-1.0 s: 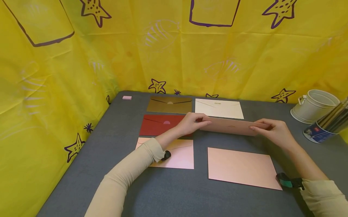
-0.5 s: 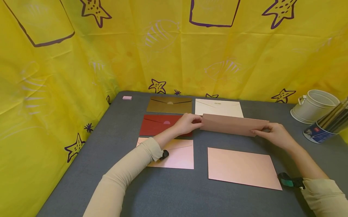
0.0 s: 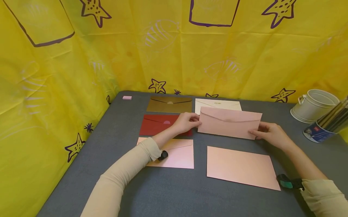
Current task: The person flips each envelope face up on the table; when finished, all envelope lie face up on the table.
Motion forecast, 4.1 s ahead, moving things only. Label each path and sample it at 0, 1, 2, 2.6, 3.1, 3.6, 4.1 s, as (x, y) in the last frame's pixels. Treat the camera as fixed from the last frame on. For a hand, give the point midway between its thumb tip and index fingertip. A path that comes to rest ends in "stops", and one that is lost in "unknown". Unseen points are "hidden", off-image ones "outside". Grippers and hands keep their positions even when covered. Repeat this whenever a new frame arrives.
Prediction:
peach-pink envelope: (229, 123) (222, 129) stops
left hand: (200, 122) (195, 127) (195, 131) (196, 131) (204, 137) (211, 161) (210, 163)
right hand: (250, 131) (245, 130) (243, 133) (245, 131) (247, 133) (246, 152) (252, 175)

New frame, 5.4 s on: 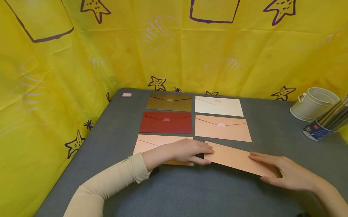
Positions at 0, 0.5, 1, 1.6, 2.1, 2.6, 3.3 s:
light pink envelope: (240, 160) (244, 153) (238, 149) (232, 152) (229, 154) (228, 156) (228, 157)
left hand: (210, 160) (211, 151) (210, 141) (204, 136) (201, 140) (198, 142) (197, 144)
right hand: (254, 168) (261, 161) (263, 151) (254, 145) (247, 145) stops

